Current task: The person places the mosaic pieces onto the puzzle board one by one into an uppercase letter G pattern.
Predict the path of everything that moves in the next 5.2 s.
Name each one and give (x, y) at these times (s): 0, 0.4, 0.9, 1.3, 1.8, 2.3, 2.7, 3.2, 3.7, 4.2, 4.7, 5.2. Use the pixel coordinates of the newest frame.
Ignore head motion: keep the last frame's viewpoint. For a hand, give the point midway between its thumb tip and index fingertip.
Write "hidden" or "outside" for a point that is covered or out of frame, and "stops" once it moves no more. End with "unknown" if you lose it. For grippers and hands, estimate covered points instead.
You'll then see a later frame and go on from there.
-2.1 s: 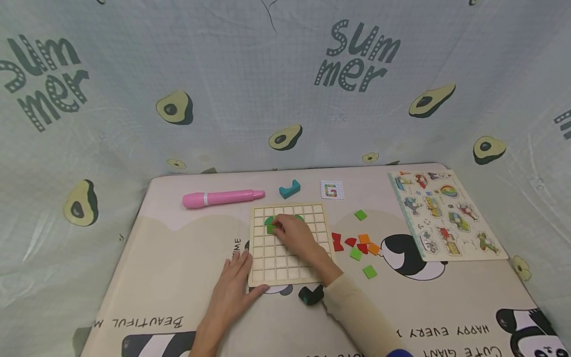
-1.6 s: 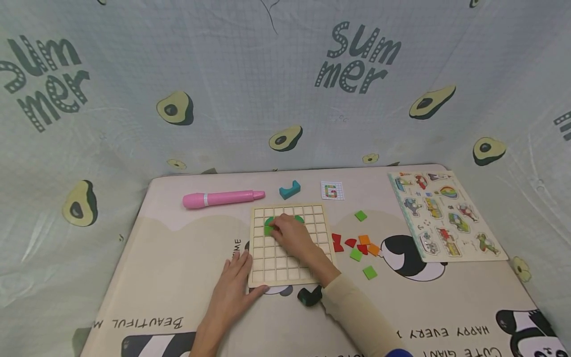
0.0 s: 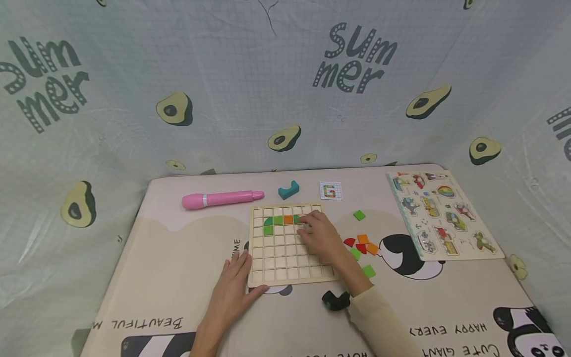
orange square mosaic tile: (362, 239) (362, 239) (362, 239) (362, 239) (364, 238) (363, 235) (362, 233) (353, 229) (334, 224) (311, 225) (291, 229) (279, 234)
right hand: (295, 226) (315, 228) (337, 233) (351, 235) (357, 236) (356, 234) (357, 232) (348, 230) (331, 224) (308, 226) (290, 228) (276, 233)

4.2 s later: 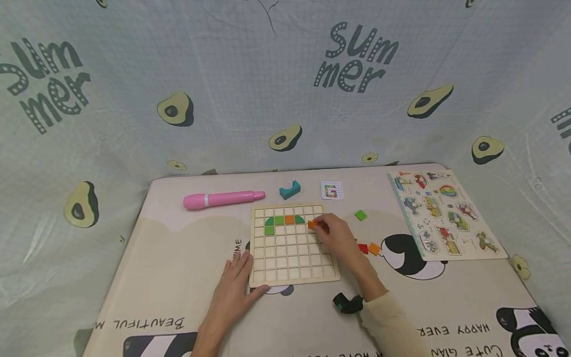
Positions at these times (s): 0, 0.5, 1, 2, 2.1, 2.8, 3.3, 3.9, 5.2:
orange square mosaic tile: (312, 225) (293, 229) (280, 234) (270, 241) stops
right hand: (310, 226) (291, 228) (277, 233) (267, 240) (267, 240) (276, 234) (296, 226) (319, 216) (357, 213)

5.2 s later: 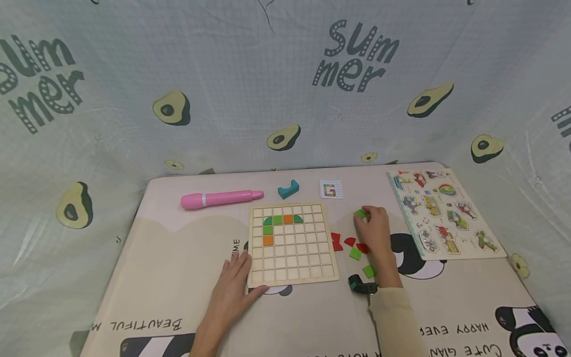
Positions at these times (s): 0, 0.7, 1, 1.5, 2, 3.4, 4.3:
light green square mosaic tile: (360, 213) (358, 215) (357, 214) (355, 212) (340, 211) (279, 242) (268, 251)
right hand: (355, 213) (355, 215) (354, 214) (353, 211) (339, 211) (278, 241) (266, 251)

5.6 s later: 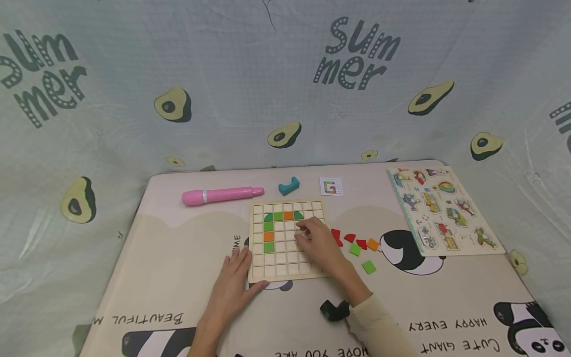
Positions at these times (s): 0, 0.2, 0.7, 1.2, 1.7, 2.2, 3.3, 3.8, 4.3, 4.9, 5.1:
red quarter-circle mosaic tile: (350, 238) (350, 238) (350, 238) (350, 238) (350, 236) (350, 229) (310, 226) (289, 237) (272, 250) (270, 257) (270, 257)
right hand: (292, 231) (302, 229) (328, 228) (345, 233) (345, 238) (345, 228) (303, 229) (282, 240) (267, 254) (265, 260) (265, 260)

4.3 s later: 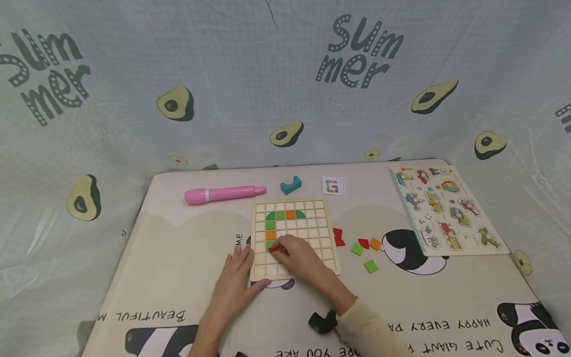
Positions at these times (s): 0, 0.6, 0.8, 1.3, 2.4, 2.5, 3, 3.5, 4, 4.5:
right hand: (269, 252) (266, 258) (267, 258) (269, 251) (312, 235) (317, 235) (341, 241) (350, 247) stops

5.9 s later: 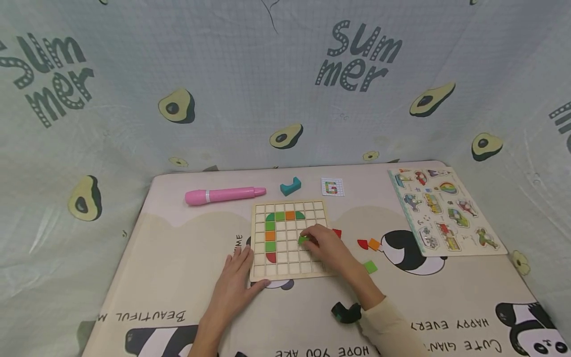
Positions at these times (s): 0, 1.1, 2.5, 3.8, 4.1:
light green square mosaic tile: (303, 240) (281, 255) stops
right hand: (297, 242) (277, 256) (297, 246) (360, 241) (370, 243)

